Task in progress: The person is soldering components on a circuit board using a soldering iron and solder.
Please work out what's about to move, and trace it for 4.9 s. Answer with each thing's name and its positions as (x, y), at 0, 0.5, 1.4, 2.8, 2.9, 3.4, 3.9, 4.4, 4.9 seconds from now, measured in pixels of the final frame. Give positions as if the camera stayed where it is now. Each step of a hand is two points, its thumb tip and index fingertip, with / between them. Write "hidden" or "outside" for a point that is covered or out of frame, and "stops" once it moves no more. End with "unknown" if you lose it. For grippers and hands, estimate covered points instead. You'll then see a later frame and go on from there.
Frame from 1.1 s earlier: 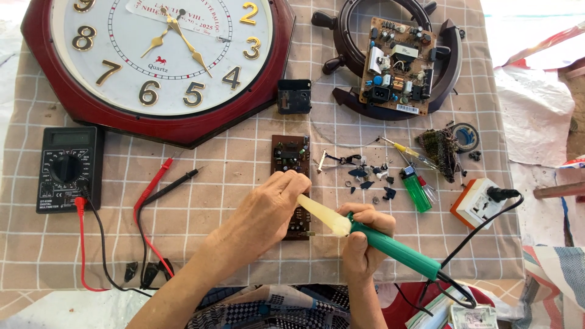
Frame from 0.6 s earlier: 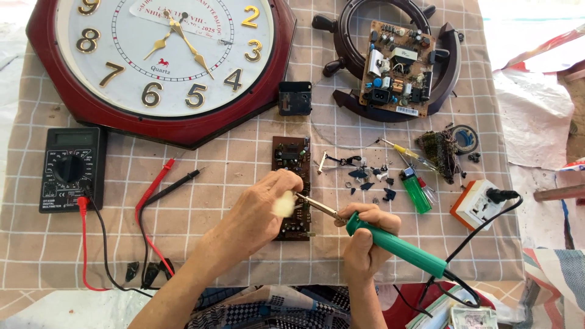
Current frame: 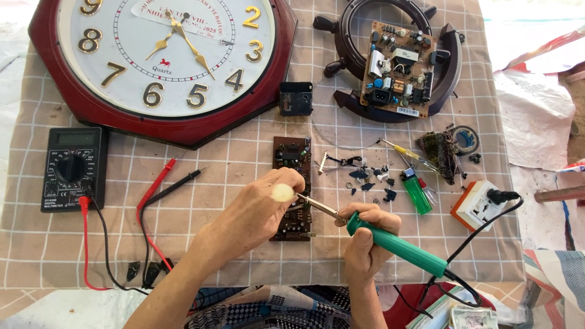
pale yellow glue stick: (284, 193) (278, 184) (257, 240) (281, 153) (290, 151) (286, 174) (271, 221) (250, 218) (228, 196)
left hand: (289, 196)/(295, 199) (294, 192)/(293, 202) (274, 214)/(291, 205) (289, 186)/(291, 188) (291, 188)/(294, 189) (289, 194)/(292, 195) (253, 226)/(296, 202) (284, 203)/(293, 201) (279, 199)/(281, 195)

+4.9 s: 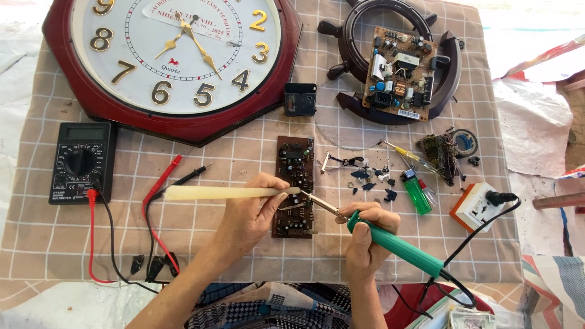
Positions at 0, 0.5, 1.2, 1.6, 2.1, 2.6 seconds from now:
pale yellow glue stick: (232, 192) (194, 179) (261, 158) stops
left hand: (284, 194)/(286, 190) (254, 186)/(256, 181) (247, 217)/(243, 180) (261, 206)/(256, 191) (284, 194)/(282, 190) (281, 189)/(279, 191)
right hand: (363, 222)/(365, 216) (363, 225)/(365, 219) (377, 230)/(376, 223) (382, 229)/(381, 223) (373, 221)/(374, 215) (370, 219)/(373, 213)

